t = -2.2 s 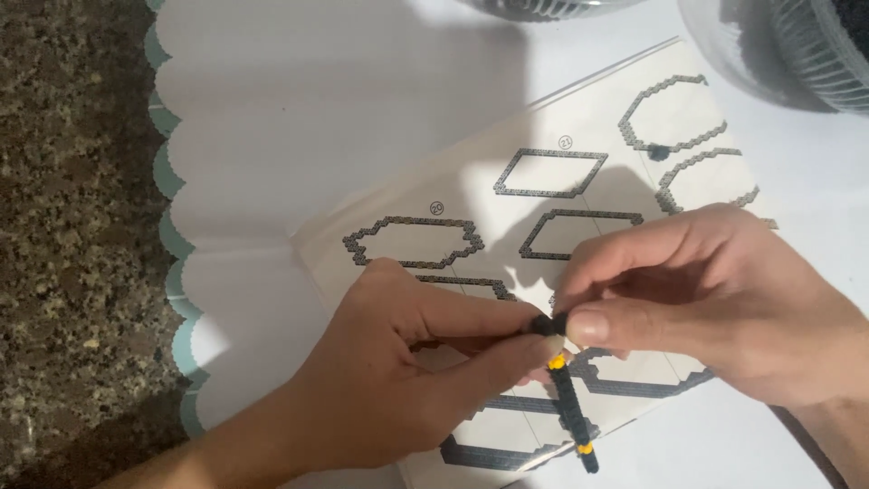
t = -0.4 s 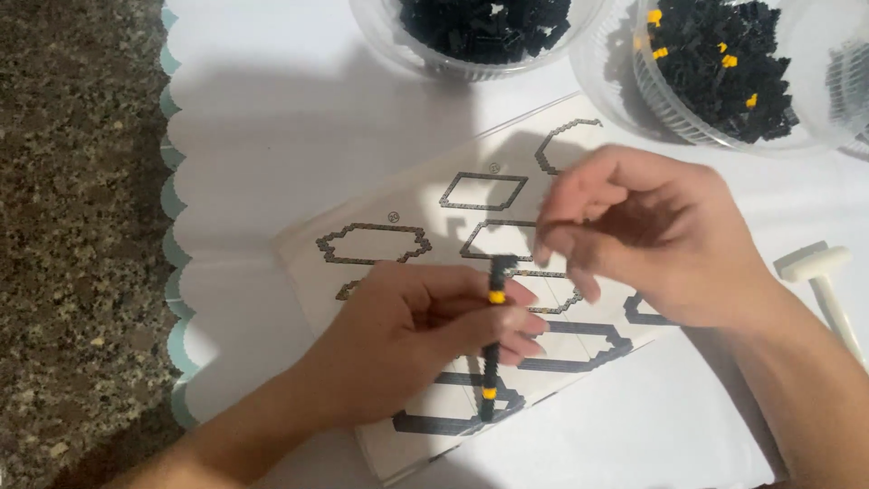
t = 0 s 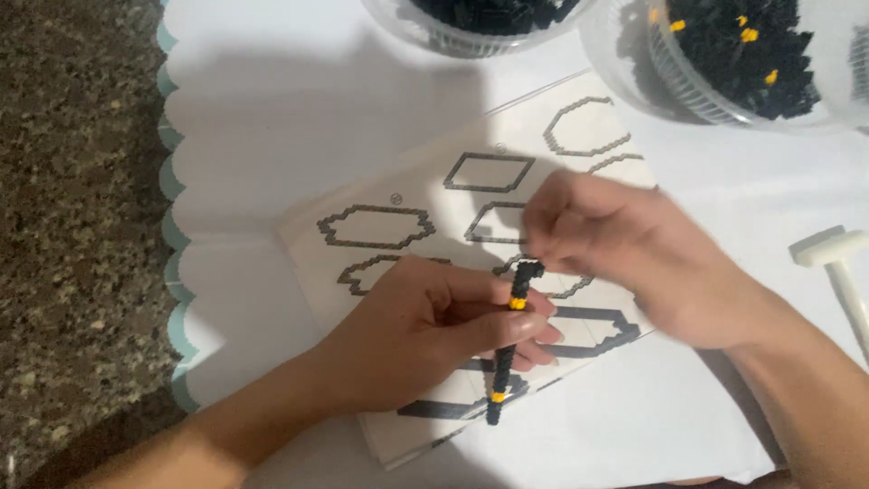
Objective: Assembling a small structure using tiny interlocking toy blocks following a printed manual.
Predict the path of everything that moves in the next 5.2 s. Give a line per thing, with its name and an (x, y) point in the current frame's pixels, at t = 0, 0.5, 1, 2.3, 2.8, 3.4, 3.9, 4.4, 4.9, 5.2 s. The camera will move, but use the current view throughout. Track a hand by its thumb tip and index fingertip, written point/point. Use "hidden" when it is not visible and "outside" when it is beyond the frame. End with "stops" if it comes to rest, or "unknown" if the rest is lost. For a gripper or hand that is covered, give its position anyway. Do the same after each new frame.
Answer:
black and yellow block strip: (508, 345) (503, 342) (497, 339) (442, 208) (438, 193) (432, 196) (435, 200) (436, 193) stops
small black block: hidden hidden hidden hidden (541, 256) (518, 252) (519, 253) (537, 254) (533, 263) (526, 265)
left hand: (530, 319)/(533, 341) (524, 314)/(542, 311) (523, 302)/(543, 302) (505, 272)/(518, 258) (488, 254)/(505, 244) (486, 252)/(503, 239) (491, 259)/(509, 249) (486, 253)/(504, 243) (486, 261)/(499, 238) (482, 255)/(493, 233)
right hand: (553, 239)/(536, 262) (528, 260)/(544, 272) (527, 261)/(548, 280) (563, 279)/(552, 259) (549, 265)/(541, 230) (530, 254)/(509, 232) (526, 257)/(520, 235) (545, 256)/(528, 244) (543, 264)/(523, 254) (537, 264)/(520, 252)

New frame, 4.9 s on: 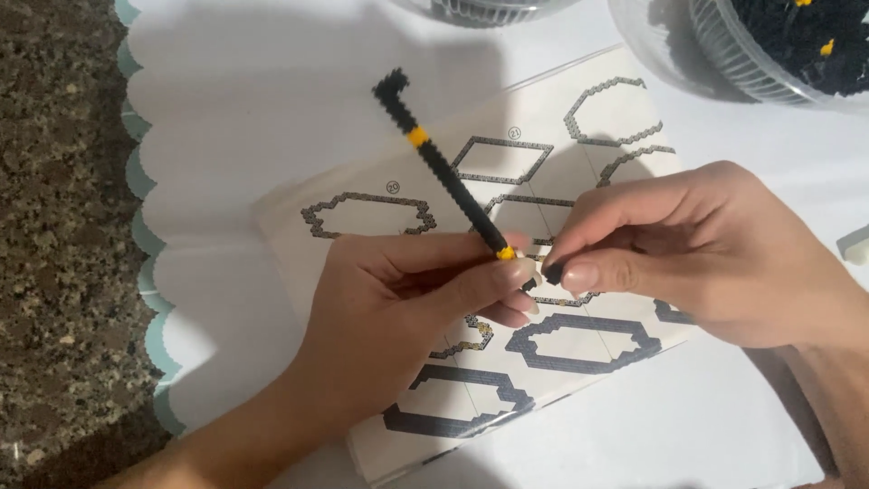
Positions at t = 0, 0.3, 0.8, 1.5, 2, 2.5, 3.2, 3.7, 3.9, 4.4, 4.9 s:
black and yellow block strip: (458, 190) (460, 183) (467, 191) (473, 197) (466, 193) (463, 194) (447, 204) (449, 201) (446, 197) (433, 220) (520, 242)
small black block: (554, 273) (545, 272) (546, 282) (542, 286) (533, 276) (531, 272) (531, 265) (528, 272) (535, 268) (548, 267) hidden
left hand: (510, 272)/(525, 245) (507, 266)/(520, 239) (513, 276)/(524, 244) (517, 278)/(524, 248) (519, 275)/(522, 247) (516, 271)/(518, 249) (514, 273)/(513, 247) (516, 274)/(514, 245) (513, 275)/(515, 243) (514, 276)/(524, 258) (448, 218)/(464, 209)
right hand: (570, 278)/(548, 264) (564, 277)/(545, 262) (565, 288)/(542, 270) (559, 293)/(536, 281) (552, 282)/(532, 267) (547, 281)/(527, 265) (547, 277)/(528, 256) (543, 282)/(526, 264) (559, 277)/(535, 250) (577, 290)/(545, 258) (639, 275)/(619, 253)

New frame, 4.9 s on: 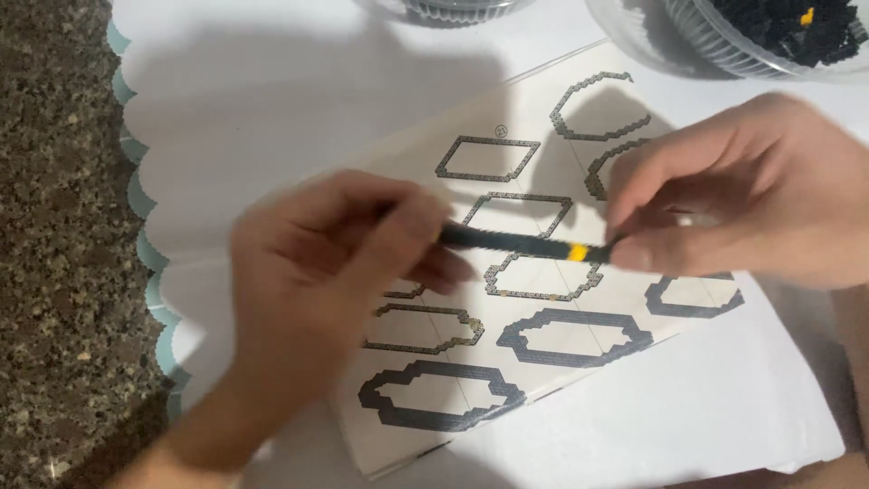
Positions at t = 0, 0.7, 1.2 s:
black and yellow block strip: (505, 242) (539, 242) (551, 245)
left hand: (430, 224)/(446, 214) (447, 222)/(454, 212) (471, 253)/(472, 218)
right hand: (627, 267)/(606, 247) (638, 256)/(636, 248) (640, 264)/(639, 258)

